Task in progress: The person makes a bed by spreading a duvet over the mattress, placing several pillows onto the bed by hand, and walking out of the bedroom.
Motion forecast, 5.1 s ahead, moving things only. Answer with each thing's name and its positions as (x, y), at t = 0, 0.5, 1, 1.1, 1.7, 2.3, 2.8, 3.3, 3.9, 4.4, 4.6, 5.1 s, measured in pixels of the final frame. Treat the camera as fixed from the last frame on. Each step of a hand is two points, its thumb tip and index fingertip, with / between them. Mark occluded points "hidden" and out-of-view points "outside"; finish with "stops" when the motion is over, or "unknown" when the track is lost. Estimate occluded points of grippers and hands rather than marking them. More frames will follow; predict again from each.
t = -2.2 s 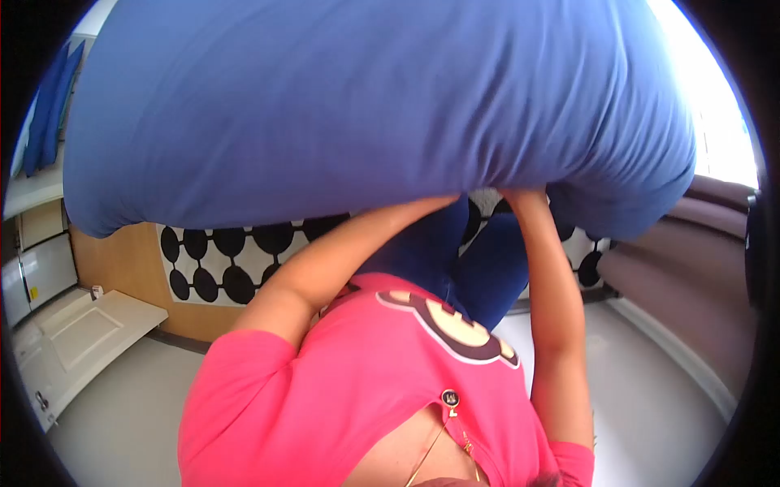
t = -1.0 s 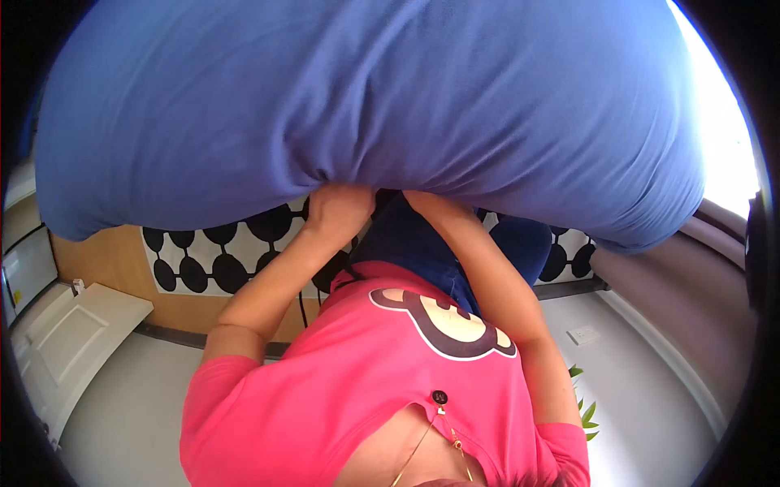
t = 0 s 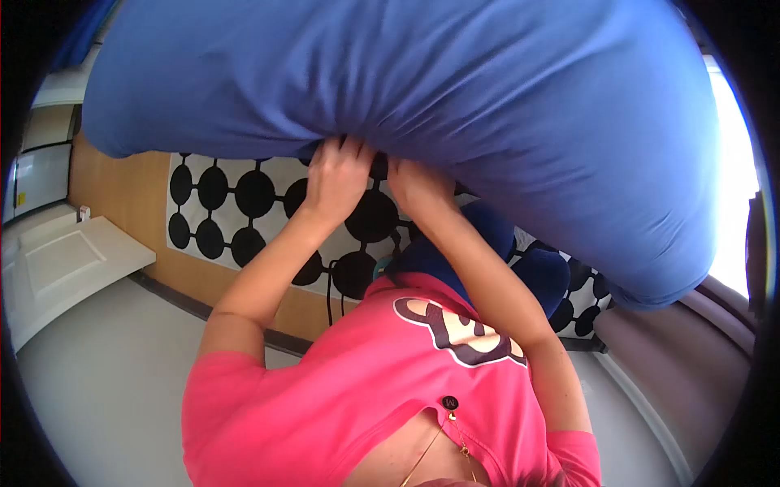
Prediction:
blue duvet: (420, 79) (424, 58) (404, 28) (400, 30) (453, 78) (594, 138) (660, 183) (649, 148) (689, 226) (682, 207) stops
left hand: (360, 161)/(367, 144) (315, 177)/(328, 147) (307, 163)/(320, 139) (303, 176)/(314, 148) (289, 156)/(289, 146) (551, 291)/(559, 276) (617, 284)/(639, 274) (587, 280)/(593, 275) (629, 311)/(648, 291) (638, 315)/(661, 301) (641, 305)/(663, 292) (644, 291)/(647, 273)
right hand: (387, 156)/(398, 154) (394, 148)/(405, 142) (338, 204)/(335, 163) (348, 186)/(340, 151) (331, 180)/(320, 166) (649, 300)/(637, 276) (659, 266)/(664, 265) (687, 315)/(689, 309) (681, 272)/(680, 274) (660, 279)/(665, 273) (662, 260)/(662, 260) (663, 276)/(666, 270)

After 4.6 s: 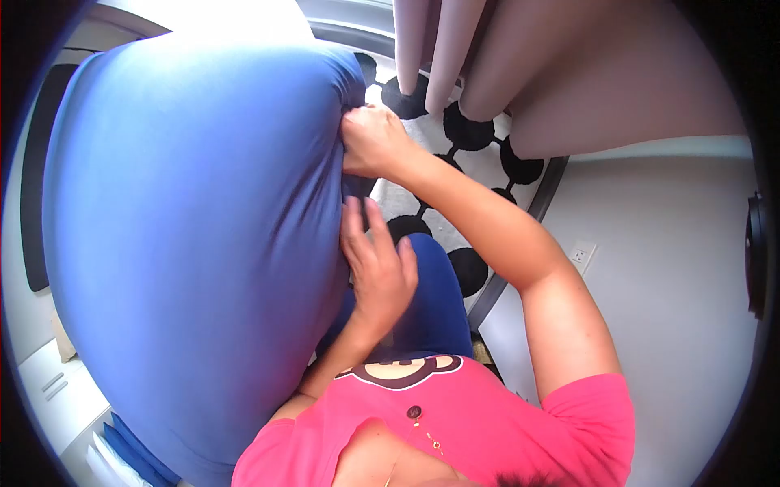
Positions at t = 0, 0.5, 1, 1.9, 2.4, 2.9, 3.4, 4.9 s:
blue duvet: (195, 237) (200, 241) (200, 269) (207, 278) (209, 317) (179, 291) (169, 264) (194, 374)
left hand: (405, 250)/(379, 209) (375, 251)/(355, 226) (373, 230)/(357, 205) (329, 299)/(310, 281) (323, 298)/(304, 273) (363, 215)/(332, 181) (356, 191)/(342, 158) (296, 403)/(279, 393)
right hand: (350, 153)/(357, 144) (375, 160)/(371, 137) (348, 143)/(357, 122) (310, 262)/(295, 244) (333, 263)/(327, 248) (349, 173)/(342, 163) (376, 95)/(378, 80) (294, 398)/(264, 395)

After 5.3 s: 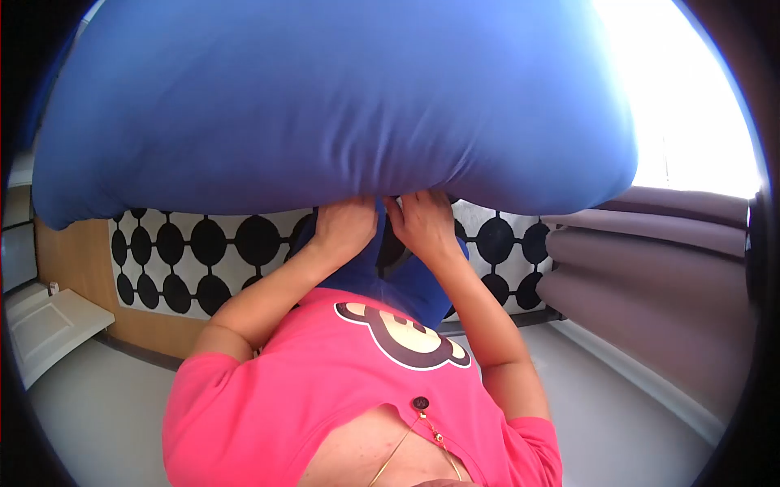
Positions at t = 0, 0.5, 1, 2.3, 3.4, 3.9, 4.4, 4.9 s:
blue duvet: (341, 103) (277, 106) (233, 123) (228, 104) (277, 106) (356, 63) (405, 20) (327, 60)
left hand: (367, 206)/(368, 185) (318, 250)/(334, 233) (269, 195)/(262, 179) (241, 223)/(251, 195) (222, 207)/(225, 189) (295, 285)/(317, 259) (441, 207)/(464, 181) (442, 297)/(478, 296)
right hand: (394, 202)/(400, 181) (363, 239)/(366, 224) (304, 168)/(317, 159) (288, 197)/(283, 193) (308, 182)/(319, 165) (438, 241)/(443, 226) (494, 174)/(532, 169) (528, 230)/(529, 221)

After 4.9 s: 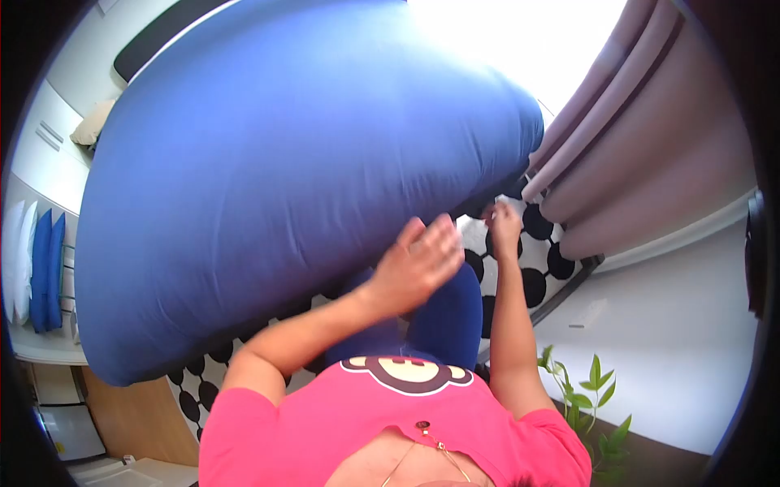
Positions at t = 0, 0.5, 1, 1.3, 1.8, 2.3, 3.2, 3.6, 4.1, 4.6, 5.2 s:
blue duvet: (292, 170) (301, 180) (335, 202) (318, 224) (285, 196) (285, 196) (319, 196) (243, 171) stops
left hand: (439, 268)/(460, 251) (410, 274)/(438, 261) (300, 158)/(302, 122) (294, 161)/(299, 130) (299, 170)/(298, 127) (245, 112)/(230, 107) (544, 155)/(535, 160) (543, 170)/(538, 174) (451, 82)/(406, 79) (379, 262)/(372, 269) (289, 474)/(288, 469)
right hand: (492, 203)/(493, 199) (522, 132)/(515, 149) (521, 136)/(508, 141) (523, 120)/(506, 130) (525, 160)/(529, 181) (600, 112)/(600, 129) (491, 152)/(493, 159) (498, 96)/(500, 100) (471, 45)/(473, 37) (379, 95)/(343, 73) (425, 141)/(387, 136)

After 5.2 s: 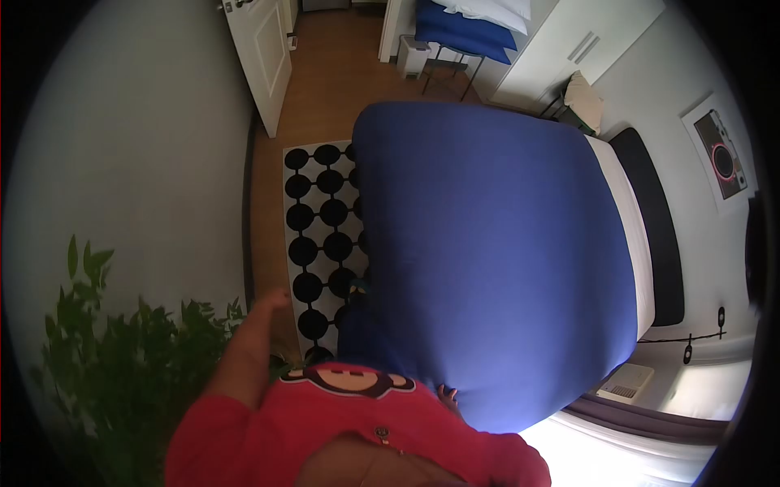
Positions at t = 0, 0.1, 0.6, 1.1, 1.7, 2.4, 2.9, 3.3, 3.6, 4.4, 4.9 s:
white pillow: (497, 6) (497, 6) (497, 6) (497, 6) (497, 6) (497, 6) (497, 6) (497, 6) outside outside (572, 29)
left hand: (290, 303)/(288, 294) (282, 274)/(282, 267) (236, 211)/(234, 213) (243, 113)/(243, 113) (327, 55)/(330, 58) (329, 33)/(329, 36) (349, 34)/(349, 38) (402, 17)/(403, 19) outside outside outside
right hand: (430, 405)/(443, 387) (440, 390)/(447, 378) (399, 148)/(413, 148) (379, 145)/(403, 150) (341, 68)/(342, 76) (354, 76)/(349, 85) (361, 74)/(355, 82) (414, 76)/(412, 82) (486, 52)/(487, 59) (540, 23)/(539, 28) (580, 94)/(575, 97)

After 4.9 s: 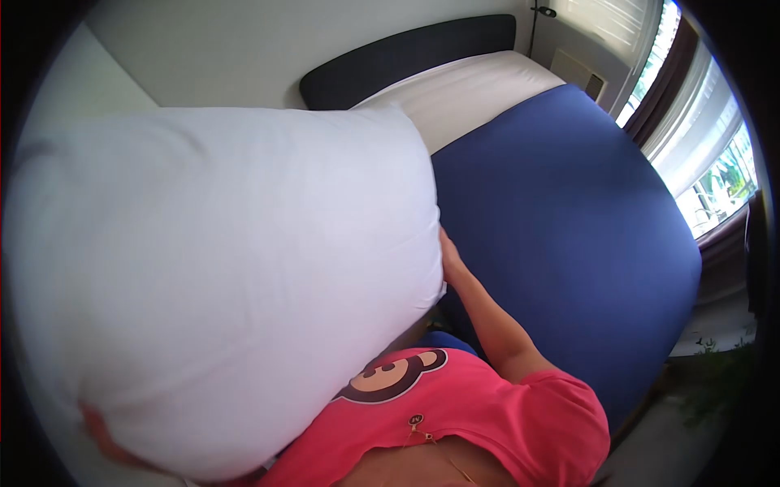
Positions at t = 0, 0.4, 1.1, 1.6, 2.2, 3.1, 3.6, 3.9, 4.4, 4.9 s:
white pillow: (232, 274) (340, 110) (371, 82) (395, 98) (446, 19) (472, 30) (457, 27) (444, 28) (444, 28) hidden
left hand: (101, 347)/(94, 332) (201, 64)/(208, 72) (332, 68)/(333, 64) (377, 65)/(375, 79) outside (477, 3)/(471, 0) (448, 25)/(457, 18) (421, 14)/(427, 7) (290, 214)/(291, 214) (238, 342)/(237, 345)
right hand: (438, 223)/(421, 228) (507, 91)/(502, 107) (391, 74)/(410, 75) (419, 97)/(423, 110) (447, 100)/(464, 101) (446, 116)/(463, 111) (448, 115)/(463, 110) (446, 110)/(461, 109) (356, 184)/(353, 173) (301, 239)/(304, 238)

